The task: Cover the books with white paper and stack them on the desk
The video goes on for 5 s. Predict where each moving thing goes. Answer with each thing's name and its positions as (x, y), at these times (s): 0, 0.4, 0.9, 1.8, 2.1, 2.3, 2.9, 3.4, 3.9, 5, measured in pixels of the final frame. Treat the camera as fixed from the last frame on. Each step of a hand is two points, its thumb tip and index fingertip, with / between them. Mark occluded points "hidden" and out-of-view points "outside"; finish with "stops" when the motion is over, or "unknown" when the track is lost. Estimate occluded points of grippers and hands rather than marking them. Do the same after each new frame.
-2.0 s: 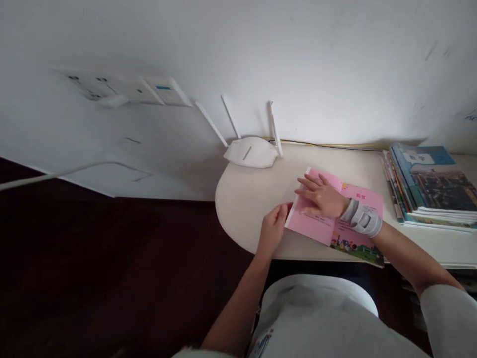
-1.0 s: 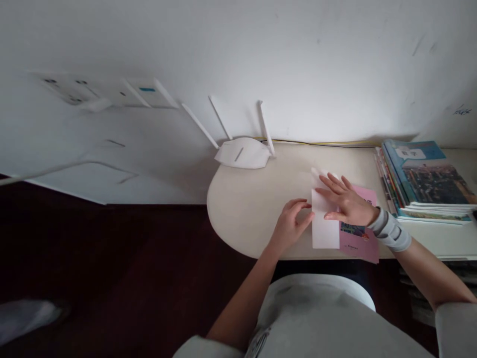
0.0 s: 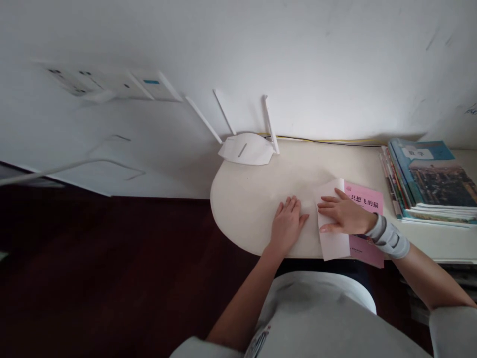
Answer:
pink picture book: (354, 224) (355, 224) (355, 223) (350, 210) (350, 209) (350, 209) (348, 212) (349, 211) (348, 213) (349, 216)
clear plastic book cover: (307, 211) (308, 210) (309, 207) (306, 203) (309, 202) (309, 201) (310, 202) (315, 203) (314, 206) (318, 213)
left hand: (305, 214)/(300, 202) (299, 210)/(302, 205) (297, 208)/(298, 201) (307, 223)/(299, 204) (305, 224)/(299, 206) (304, 223)/(300, 207) (299, 221)/(302, 211) (319, 235)/(328, 221) (321, 239)/(330, 226) (277, 215)/(279, 205)
right hand: (321, 232)/(317, 215) (324, 233)/(322, 220) (337, 232)/(329, 221) (319, 236)/(312, 230) (319, 228)/(317, 222) (319, 227)/(317, 221) (311, 236)/(308, 220) (327, 193)/(330, 174) (327, 199)/(327, 182) (327, 213)/(319, 194)

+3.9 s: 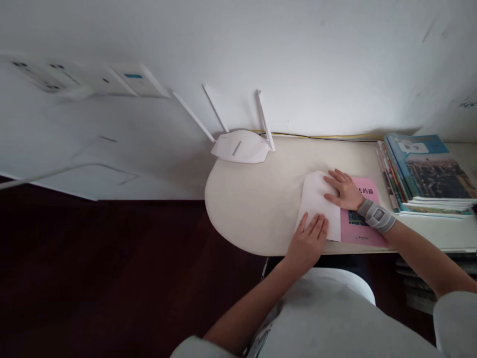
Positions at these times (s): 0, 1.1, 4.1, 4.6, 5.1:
pink picture book: (347, 209) (348, 212) (364, 206) (358, 207) (345, 203)
clear plastic book cover: (313, 203) (317, 210) (357, 197) (347, 198) (342, 199)
left hand: (321, 235)/(329, 223) (276, 214)/(277, 203) (364, 223)/(363, 184) (341, 220)/(347, 181) (361, 222)/(352, 185)
right hand: (326, 195)/(325, 178) (326, 209)/(318, 191) (361, 219)/(355, 194) (344, 215)/(344, 195) (370, 208)/(349, 189)

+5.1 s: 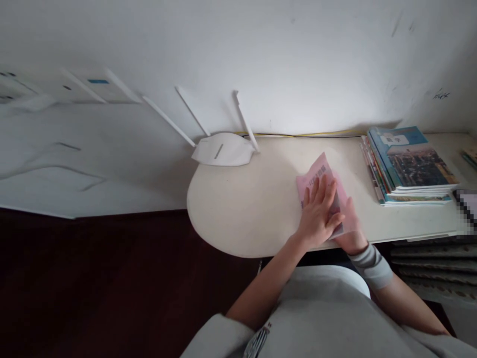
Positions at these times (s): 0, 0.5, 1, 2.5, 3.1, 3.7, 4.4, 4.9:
pink picture book: (328, 199) (330, 207) (318, 208) (318, 203) (313, 204) (313, 201) (312, 201) (313, 205)
clear plastic book cover: (325, 195) (330, 207) (318, 206) (317, 202) (314, 203) (314, 200) (313, 201) (314, 205)
left hand: (343, 216)/(334, 181) (331, 199)/(325, 179) (292, 213)/(279, 212) (328, 210)/(318, 188) (293, 197)/(283, 182) (277, 182)/(272, 170) (283, 179)/(285, 183) (306, 187)/(306, 178)
right hand: (353, 201)/(332, 185) (359, 200)/(352, 192) (343, 175)/(342, 164) (335, 176)/(333, 173) (328, 196)/(329, 180) (339, 180)/(338, 171) (337, 173)/(336, 176) (312, 193)/(309, 182)

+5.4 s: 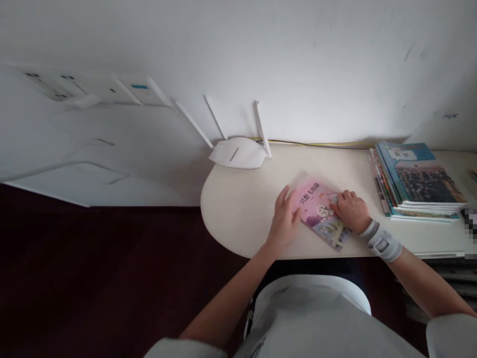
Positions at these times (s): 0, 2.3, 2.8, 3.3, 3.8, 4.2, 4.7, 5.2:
pink picture book: (322, 211) (417, 168) stops
clear plastic book cover: (322, 211) (415, 169) hidden hidden hidden hidden hidden hidden
clear plastic book cover: hidden hidden hidden (456, 145) (313, 200) (311, 202) (304, 199) (297, 212)
left hand: (299, 208)/(297, 192) (304, 225)/(306, 217) (305, 225)/(307, 217) (305, 226)/(307, 218) (304, 219)/(305, 205) (309, 228)/(309, 216) (298, 227)/(284, 202) (270, 239)/(263, 217)
right hand: (330, 204)/(338, 199) (436, 167)/(439, 169) unknown

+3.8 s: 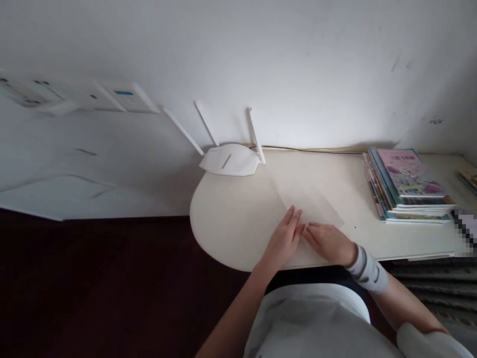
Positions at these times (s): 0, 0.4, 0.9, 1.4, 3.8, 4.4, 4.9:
clear plastic book cover: (309, 207) (306, 209) (299, 208) (291, 220) hidden (327, 207) (329, 209)
cream picture book: (470, 179) (470, 179) hidden hidden hidden (273, 208) (275, 211)
left hand: (301, 227)/(301, 212) (305, 236)/(306, 223) (295, 236)/(279, 210) (266, 250)/(258, 227) (281, 228)/(287, 203) (263, 214)/(261, 196) (264, 217)/(261, 201)
right hand: (307, 230)/(309, 233) (329, 225)/(334, 213) (311, 251)/(306, 228) (312, 246)/(313, 221) unknown

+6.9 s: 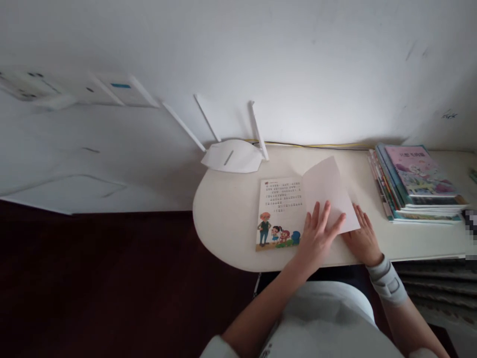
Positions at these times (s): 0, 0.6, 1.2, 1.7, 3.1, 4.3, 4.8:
clear plastic book cover: (356, 201) (347, 199) (347, 199) (347, 199) (346, 207) (346, 208) (344, 201)
left hand: (327, 230)/(344, 215) (328, 227)/(336, 217) (334, 229)/(339, 218) (336, 230)/(341, 218) (339, 239)/(345, 229) (344, 240)/(351, 230) (275, 228)/(263, 207)
right hand: (345, 225)/(346, 207) (349, 219)/(346, 207) (355, 218)/(351, 203) (356, 218)/(354, 202) (341, 207)/(347, 190) (349, 195)/(346, 185) (312, 240)/(304, 219)

